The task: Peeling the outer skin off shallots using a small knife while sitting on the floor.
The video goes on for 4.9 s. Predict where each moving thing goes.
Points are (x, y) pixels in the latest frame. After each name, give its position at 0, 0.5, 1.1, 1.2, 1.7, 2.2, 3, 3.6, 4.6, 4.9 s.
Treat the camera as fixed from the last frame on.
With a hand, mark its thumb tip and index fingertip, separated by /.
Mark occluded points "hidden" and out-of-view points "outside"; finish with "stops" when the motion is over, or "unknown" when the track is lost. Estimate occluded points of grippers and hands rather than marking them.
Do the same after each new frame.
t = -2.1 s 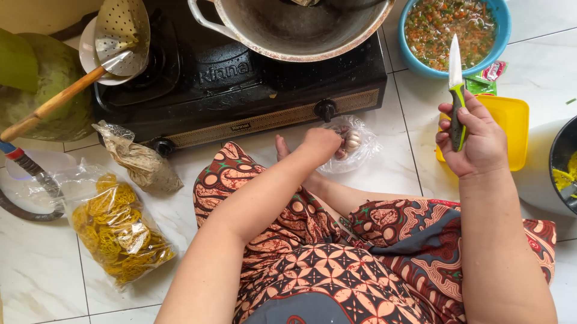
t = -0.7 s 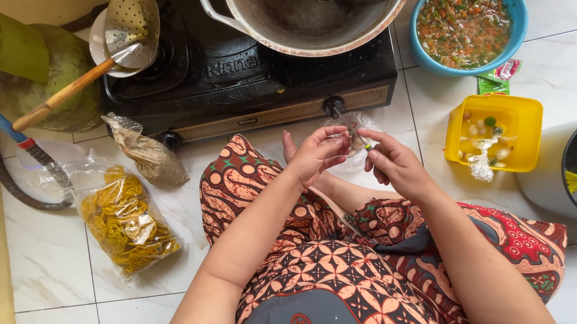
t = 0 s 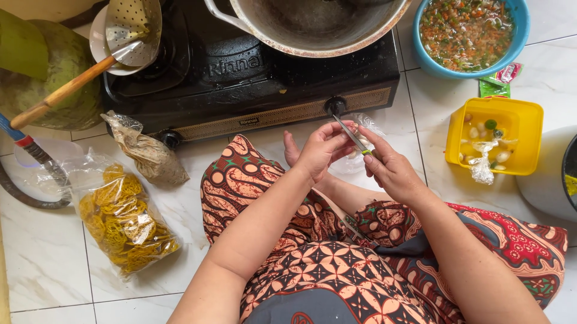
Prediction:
small knife with green and black handle: (361, 147) (359, 147) (356, 145) (356, 145) (357, 145) (361, 147) (359, 142) (361, 144) (377, 133) (380, 135)
right hand: (369, 155)/(361, 129) (363, 157)/(358, 131) (361, 154)/(359, 133) (360, 154)/(358, 133) (365, 154)/(358, 126) (368, 146)/(361, 141) (363, 148)/(359, 128) (364, 149)/(364, 138) (384, 129)/(378, 127) (387, 130)/(377, 127)

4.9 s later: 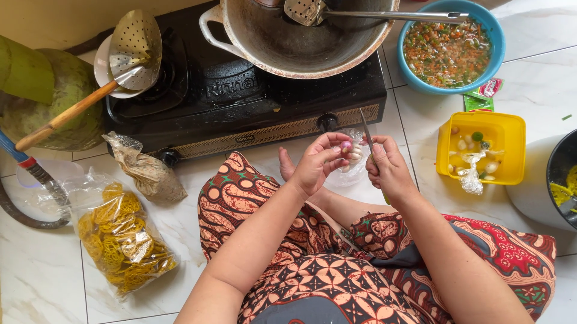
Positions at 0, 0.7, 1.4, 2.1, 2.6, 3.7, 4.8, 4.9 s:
small knife with green and black handle: (371, 148) (367, 147) (353, 149) (354, 153) (352, 150) (368, 142) (358, 152) (362, 150)
left hand: (340, 147)/(346, 137) (344, 147)/(341, 136) (346, 150)/(339, 138) (346, 147)/(344, 133) (345, 148)/(341, 135) (345, 156)/(346, 135) (345, 149)/(339, 129) (343, 150)/(336, 125)
right hand: (378, 143)/(369, 141) (373, 149)/(363, 133) (359, 156)/(349, 136) (360, 158)/(351, 134) (358, 156)/(347, 139) (374, 145)/(363, 129) (367, 151)/(351, 139) (370, 150)/(356, 137)

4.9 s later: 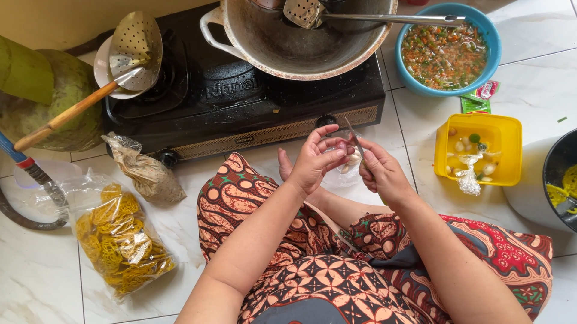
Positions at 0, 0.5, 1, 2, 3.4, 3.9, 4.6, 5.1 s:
small knife with green and black handle: (362, 152) (367, 146) (374, 143) (360, 147) (356, 152) (350, 153) (353, 151) (350, 155)
left hand: (343, 152)/(335, 127) (338, 146)/(343, 134) (334, 142)/(341, 135) (339, 142)/(342, 133) (340, 142)/(337, 138) (339, 145)/(335, 145) (343, 144)/(342, 139) (343, 147)/(340, 145)
right hand: (370, 152)/(355, 140) (375, 147)/(364, 135) (381, 144)/(370, 133) (370, 149)/(358, 140) (363, 154)/(359, 151) (358, 158)/(347, 139) (361, 158)/(352, 133) (359, 161)/(348, 142)

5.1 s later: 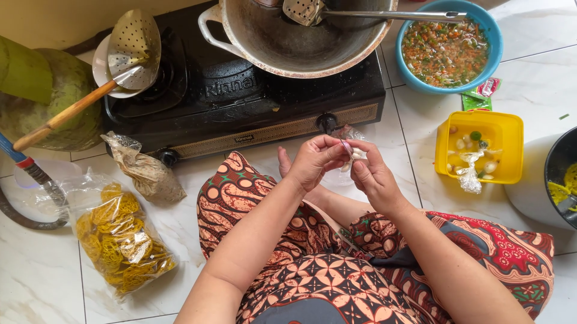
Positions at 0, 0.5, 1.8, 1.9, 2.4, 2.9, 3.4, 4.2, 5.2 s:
purple shallot: (345, 147) (348, 152) (344, 146) (343, 144) (342, 141) stops
left hand: (342, 146)/(340, 144) (349, 154)/(346, 149) (340, 144)/(341, 139) (340, 144)/(340, 138) (339, 139)/(340, 132) (338, 140)/(340, 136) (337, 138)/(339, 132) (334, 137)/(337, 132) (335, 137)/(338, 126)
right hand: (359, 160)/(348, 140) (362, 156)/(350, 145) (356, 155)/(345, 138) (359, 155)/(348, 141) (366, 151)/(356, 150) (357, 155)/(347, 141) (361, 153)/(349, 138) stops

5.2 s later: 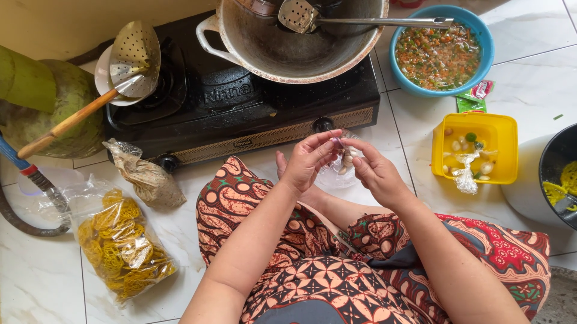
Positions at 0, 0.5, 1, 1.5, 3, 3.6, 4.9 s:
small knife with green and black handle: (347, 153) (357, 149) (368, 143) (356, 150) (353, 155) (353, 153) (348, 156)
left hand: (333, 142)/(336, 131) (340, 150)/(339, 131) (339, 152)/(339, 132) (337, 150)/(336, 136) (339, 145)/(333, 138) (340, 148)/(335, 141) (338, 148)/(332, 143)
right hand: (357, 156)/(344, 140) (365, 149)/(352, 136) (375, 143)/(364, 131) (365, 151)/(358, 142) (361, 158)/(357, 153) (359, 156)/(347, 142) (355, 162)/(345, 144)

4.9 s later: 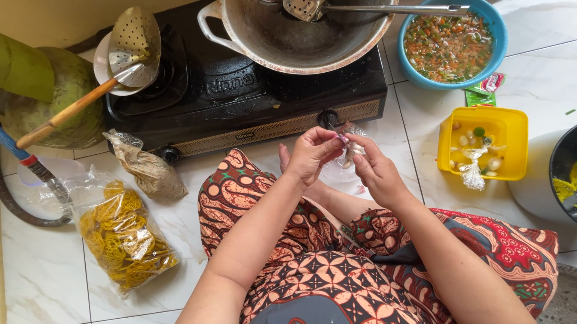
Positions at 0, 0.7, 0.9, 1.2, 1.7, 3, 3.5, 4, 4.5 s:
small knife with green and black handle: (352, 148) (365, 145) (366, 145) (358, 148) (354, 148) (348, 150) (365, 140) (357, 144) (348, 150)
left hand: (341, 141)/(334, 135) (346, 146)/(345, 132) (344, 144)/(344, 130) (341, 144)/(341, 129) (342, 141)/(340, 130) (340, 140)/(339, 126) (341, 143)/(340, 123) (339, 141)/(342, 127) (338, 138)/(341, 131)
right hand: (359, 155)/(348, 136) (371, 142)/(359, 134) (373, 142)/(360, 131) (366, 150)/(355, 134) (360, 149)/(350, 137) (356, 154)/(347, 137) (371, 143)/(360, 129) (362, 151)/(350, 134) (354, 155)/(344, 129)

